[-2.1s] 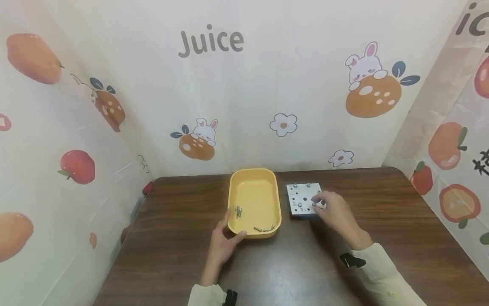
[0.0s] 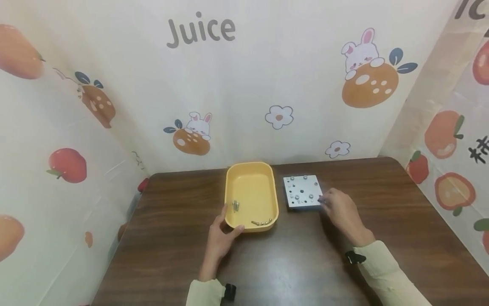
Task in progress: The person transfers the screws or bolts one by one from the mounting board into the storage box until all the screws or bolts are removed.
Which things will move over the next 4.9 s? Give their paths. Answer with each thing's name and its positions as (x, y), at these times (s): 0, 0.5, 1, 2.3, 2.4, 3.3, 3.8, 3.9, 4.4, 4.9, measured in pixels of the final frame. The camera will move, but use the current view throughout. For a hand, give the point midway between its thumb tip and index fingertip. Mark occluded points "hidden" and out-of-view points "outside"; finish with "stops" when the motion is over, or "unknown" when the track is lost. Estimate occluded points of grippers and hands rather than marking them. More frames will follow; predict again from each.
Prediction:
small metal screw: (316, 184) (316, 184) (316, 184) hidden hidden (315, 182) (320, 177) (320, 177) (319, 173) (314, 170)
right hand: (323, 204) (325, 201) (323, 190) (317, 183) (316, 183) (317, 181) (324, 176) (324, 176) (323, 172) (317, 169)

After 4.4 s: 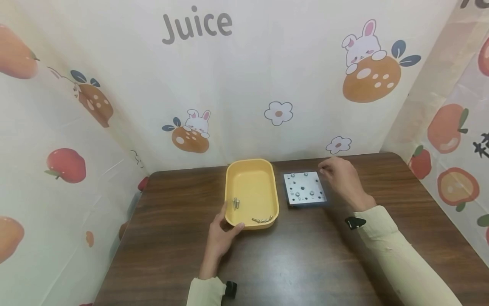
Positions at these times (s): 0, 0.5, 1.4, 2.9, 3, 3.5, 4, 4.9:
small metal screw: (319, 170) (315, 167) (296, 170) (264, 181) (262, 182) (256, 186) (252, 187) (247, 187)
right hand: (323, 169) (317, 166) (298, 168) (264, 180) (262, 182) (255, 184) (251, 185) (245, 186)

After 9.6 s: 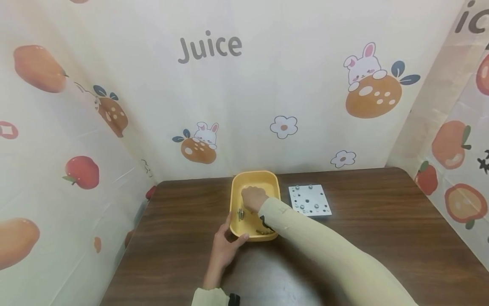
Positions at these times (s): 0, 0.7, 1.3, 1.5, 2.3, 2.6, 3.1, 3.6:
right hand: (248, 204) (248, 204) (252, 200) (255, 200) (262, 203) (265, 204) (274, 195) (283, 198)

